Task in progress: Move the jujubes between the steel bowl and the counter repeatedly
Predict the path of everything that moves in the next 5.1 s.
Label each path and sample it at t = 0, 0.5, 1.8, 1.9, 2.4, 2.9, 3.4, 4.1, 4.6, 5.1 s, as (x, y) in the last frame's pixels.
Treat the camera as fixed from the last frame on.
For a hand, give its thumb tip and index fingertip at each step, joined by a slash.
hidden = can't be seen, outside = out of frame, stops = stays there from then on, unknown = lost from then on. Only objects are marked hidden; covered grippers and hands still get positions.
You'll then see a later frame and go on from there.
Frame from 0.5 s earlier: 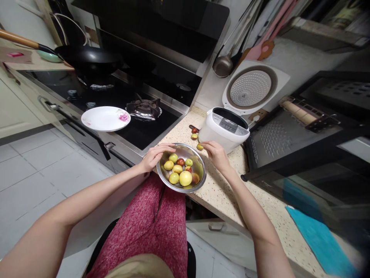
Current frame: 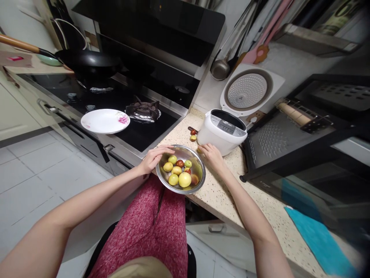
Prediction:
yellow-green jujube: (200, 149) (200, 152) (183, 166) (184, 165) hidden hidden hidden hidden hidden hidden
yellow-brown jujube: (193, 138) (193, 138) (193, 138) (193, 138) (189, 141) (184, 144) hidden hidden hidden hidden
right hand: (203, 152)/(197, 147) (204, 153)/(199, 151) (187, 167)/(180, 164) (190, 161)/(185, 157) (191, 139)/(188, 138) (184, 148)/(182, 142) (169, 175)/(165, 169) (179, 156)/(175, 154) (185, 134)/(186, 132) (193, 137)/(190, 132)

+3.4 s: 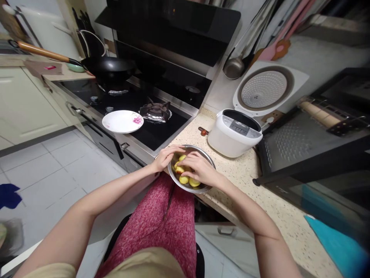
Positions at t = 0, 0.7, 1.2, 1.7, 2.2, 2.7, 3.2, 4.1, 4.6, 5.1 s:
steel bowl: (191, 169) (192, 168) (192, 169) (192, 169) (192, 169) (192, 169) (192, 169) (193, 168) (198, 169) (207, 166)
small red jujube: (203, 133) (203, 133) (203, 133) (203, 133) (193, 156) (195, 157) (195, 157) (195, 157) (195, 157) hidden
left hand: (175, 154)/(185, 153) (175, 154)/(185, 154) (174, 154)/(185, 153) (175, 154)/(185, 154) (174, 154)/(185, 154) (175, 154)/(185, 154) (175, 154)/(185, 154) (174, 155)/(185, 154) (181, 160)/(191, 156) (188, 165)/(196, 152)
right hand: (180, 174)/(177, 168) (190, 156)/(187, 154) (195, 134)/(196, 132) (204, 138)/(201, 132) (194, 158)/(189, 154) (197, 158)/(187, 155) (203, 155)/(194, 152) (191, 194)/(188, 186) (195, 194)/(193, 186) (219, 184)/(212, 180)

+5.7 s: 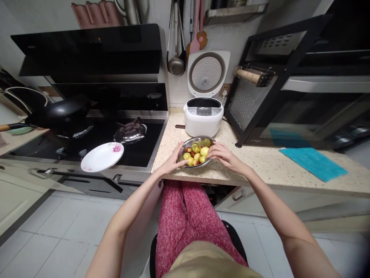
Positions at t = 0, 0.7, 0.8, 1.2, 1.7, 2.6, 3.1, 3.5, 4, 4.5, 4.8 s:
steel bowl: (198, 152) (193, 149) (193, 147) (195, 148) (200, 146) (213, 148) (220, 164) (215, 168) (207, 168) stops
yellow jujube with red patch: hidden hidden hidden hidden hidden hidden hidden (187, 159) (182, 151) (198, 164) (203, 169)
left hand: (187, 162)/(184, 142) (188, 160)/(179, 138) (188, 159)/(177, 138) (186, 157)/(182, 142) (188, 157)/(186, 143) (189, 163)/(187, 146) (189, 166)/(193, 156) (189, 164)/(190, 156) (183, 154)/(183, 148) (200, 168)/(200, 160) (206, 175)/(204, 164)
right hand: (211, 157)/(205, 159) (203, 146)/(199, 153) (202, 144)/(198, 150) (202, 139)/(198, 145) (205, 136)/(203, 142) (215, 130)/(215, 137) (234, 170)/(224, 171) (230, 189)/(220, 187) (219, 190)/(208, 187) (218, 184)/(211, 181) (206, 175)/(201, 164)

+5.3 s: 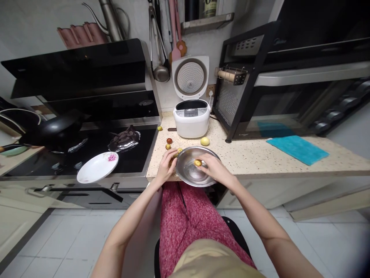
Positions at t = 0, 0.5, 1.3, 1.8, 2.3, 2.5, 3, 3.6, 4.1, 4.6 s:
yellow-green mottled jujube: hidden hidden hidden (169, 157) (178, 161) (184, 160) (205, 162) (205, 167) stops
left hand: (176, 159)/(179, 153) (173, 157)/(177, 153) (173, 161)/(178, 157) (173, 157)/(173, 154) (180, 164)/(176, 154) (180, 164)/(179, 154) (176, 165)/(183, 158) (172, 158)/(173, 148) stops
right hand: (198, 166)/(194, 161) (199, 164)/(195, 162) (205, 145)/(201, 140) (203, 141)/(198, 140) (183, 165)/(175, 157) (188, 164)/(181, 156) (207, 162)/(202, 161) (207, 167)/(205, 166) (209, 173)/(205, 173) (208, 177)/(204, 177)

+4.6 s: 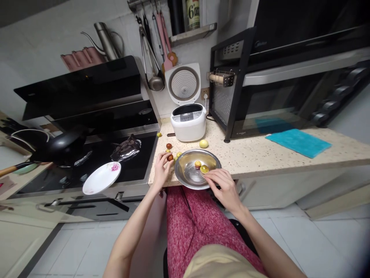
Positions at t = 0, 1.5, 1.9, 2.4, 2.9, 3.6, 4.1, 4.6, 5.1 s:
red and yellow jujube: (170, 158) (191, 167) stops
plump yellow-green jujube: hidden hidden (173, 162) (180, 159) (190, 167) (193, 176) stops
small green jujube: (159, 134) (159, 134) (159, 134) (159, 134) (159, 134) (159, 134) (159, 134) (156, 135) (164, 140)
left hand: (172, 160)/(173, 154) (175, 166)/(178, 156) (174, 164)/(177, 159) (178, 163)/(180, 156) (188, 170)/(189, 161) (178, 163)/(180, 157) (168, 159)/(170, 157) (170, 160)/(172, 158) (172, 161)/(175, 158)
right hand: (207, 178)/(203, 179) (190, 168)/(189, 166) (198, 162)/(196, 163) (195, 167)/(189, 163) (192, 171)/(187, 164) (195, 177)/(189, 174) (178, 143)/(176, 144) (157, 142)/(156, 137) (159, 137)/(156, 137)

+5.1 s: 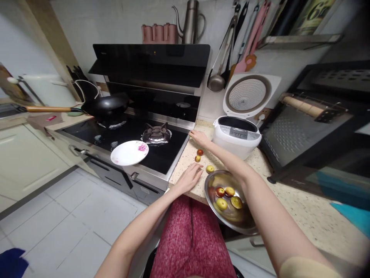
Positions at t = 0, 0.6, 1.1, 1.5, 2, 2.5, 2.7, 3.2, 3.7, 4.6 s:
steel bowl: (234, 202) (234, 202) (234, 202) (234, 202) (234, 202) (233, 200) (236, 200) (248, 208) stops
small green jujube: (202, 146) (230, 177) (231, 202) (230, 201) (235, 205) stops
oval yellow jujube: hidden hidden hidden hidden hidden hidden hidden hidden (211, 178) (251, 207)
left hand: (203, 172)/(205, 170) (205, 176)/(209, 169) (205, 178)/(210, 169) (205, 177)/(209, 169) (205, 179)/(209, 169) (205, 179)/(211, 168) (206, 181)/(214, 172) (211, 186)/(217, 172) (213, 181)/(216, 177) (235, 220)/(245, 203)
right hand: (193, 138)/(189, 136) (231, 182)/(225, 173) (230, 204)/(225, 194) (229, 204)/(225, 196) (231, 194)/(231, 191) (234, 231)/(228, 226) (245, 232)/(240, 229) (274, 244)/(264, 240) (264, 248)/(257, 239) (254, 217)/(247, 201)

